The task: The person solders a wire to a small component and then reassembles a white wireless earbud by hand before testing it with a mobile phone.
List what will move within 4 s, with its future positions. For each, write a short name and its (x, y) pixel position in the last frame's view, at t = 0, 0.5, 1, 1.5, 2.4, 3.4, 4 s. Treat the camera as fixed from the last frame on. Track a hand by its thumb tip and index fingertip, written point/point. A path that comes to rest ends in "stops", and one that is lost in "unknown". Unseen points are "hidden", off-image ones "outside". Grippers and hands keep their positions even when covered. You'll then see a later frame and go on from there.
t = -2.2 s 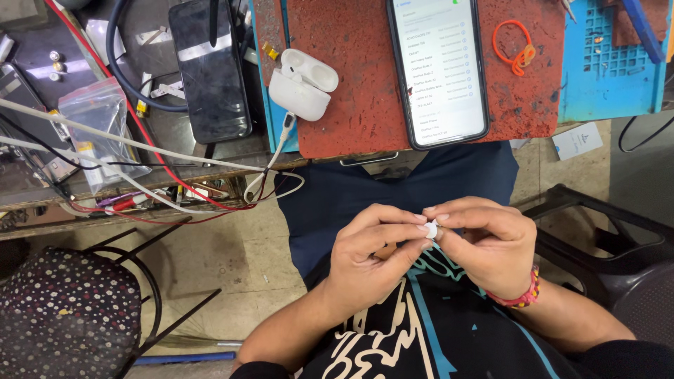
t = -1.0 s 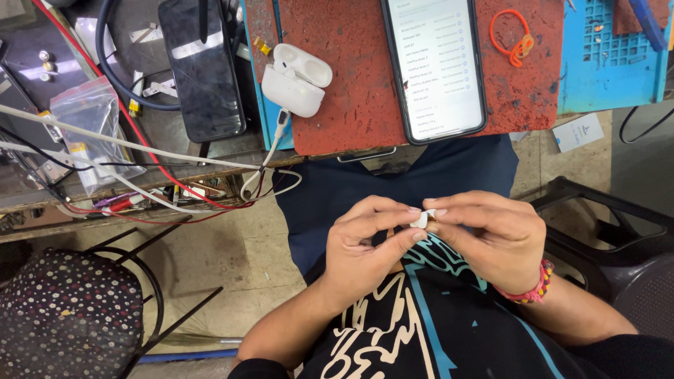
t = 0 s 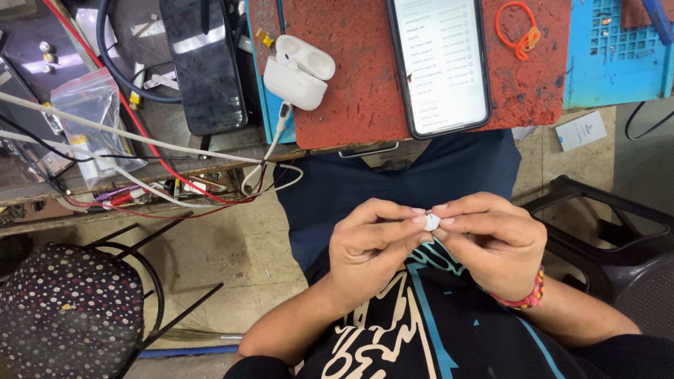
white wireless earbud: (432, 222) (437, 227) (440, 240) (433, 238) (438, 248) (432, 223) (436, 241)
left hand: (424, 237)/(425, 220) (425, 240)/(430, 228) (428, 249)/(430, 240) (423, 245)/(424, 236) (430, 255)/(432, 250) (418, 232)/(421, 206) (428, 255)/(424, 236)
right hand: (443, 230)/(447, 219) (448, 237)/(458, 226) (452, 253)/(460, 243) (445, 248)/(452, 240) (455, 257)/(464, 248) (440, 228)/(438, 210) (447, 244)/(445, 229)

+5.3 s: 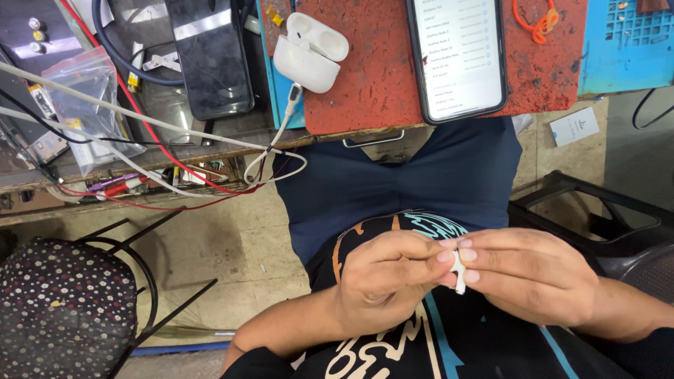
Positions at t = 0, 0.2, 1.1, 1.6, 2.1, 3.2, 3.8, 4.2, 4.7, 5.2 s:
white wireless earbud: (458, 267) (451, 265) (446, 243) (446, 246) (448, 250) (448, 222) (441, 225) (444, 232) (453, 236) (452, 240)
left hand: (448, 277)/(451, 260) (444, 274)/(448, 258) (437, 252)/(440, 245) (435, 256)/(438, 248) (437, 262)/(444, 253) (431, 235)/(444, 213) (430, 233)/(435, 209) (433, 241)/(439, 217) (437, 243)/(446, 228) (441, 258)/(446, 239)
right hand: (466, 272)/(472, 265) (463, 273)/(468, 265) (458, 253)/(453, 240) (460, 258)/(456, 243) (462, 263)/(453, 247) (469, 215)/(450, 217) (457, 239)/(450, 211) (456, 236)/(461, 222) (459, 239)/(463, 225) (456, 245)/(466, 237)

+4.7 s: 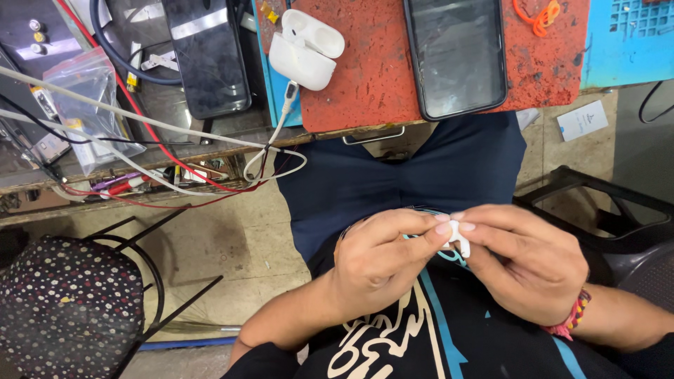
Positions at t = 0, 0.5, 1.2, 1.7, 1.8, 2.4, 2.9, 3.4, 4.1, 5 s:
white wireless earbud: (456, 234) (455, 238) (448, 232) (453, 249) (453, 248) (451, 246) (451, 248) (454, 267) (448, 238) (454, 224)
left hand: (440, 241)/(449, 226) (444, 256)/(449, 237) (437, 242)/(437, 230) (439, 256)/(443, 249) (440, 257)/(442, 249) (437, 256)/(440, 247) (439, 258)/(440, 250) (442, 271)/(443, 266) (434, 248)/(441, 244) (434, 231)/(445, 222)
right hand: (462, 237)/(466, 223) (459, 243)/(469, 236) (458, 236)/(457, 219) (465, 254)/(460, 236) (466, 255)/(461, 238) (463, 252)/(455, 237) (463, 254)/(458, 238) (464, 269)/(461, 254) (458, 247)/(452, 233) (457, 234)/(456, 207)

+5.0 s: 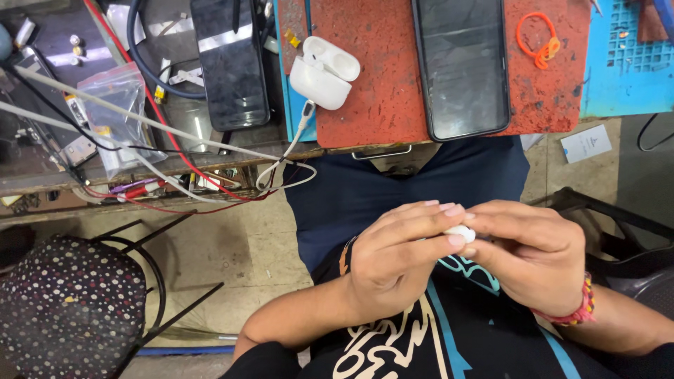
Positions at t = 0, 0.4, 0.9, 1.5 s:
left hand: (442, 240)/(454, 232) (440, 241)/(455, 228) (439, 248)/(462, 235) (443, 231)/(452, 214)
right hand: (463, 244)/(463, 218) (472, 240)/(469, 222) (477, 246)/(473, 233) (470, 222)/(456, 204)

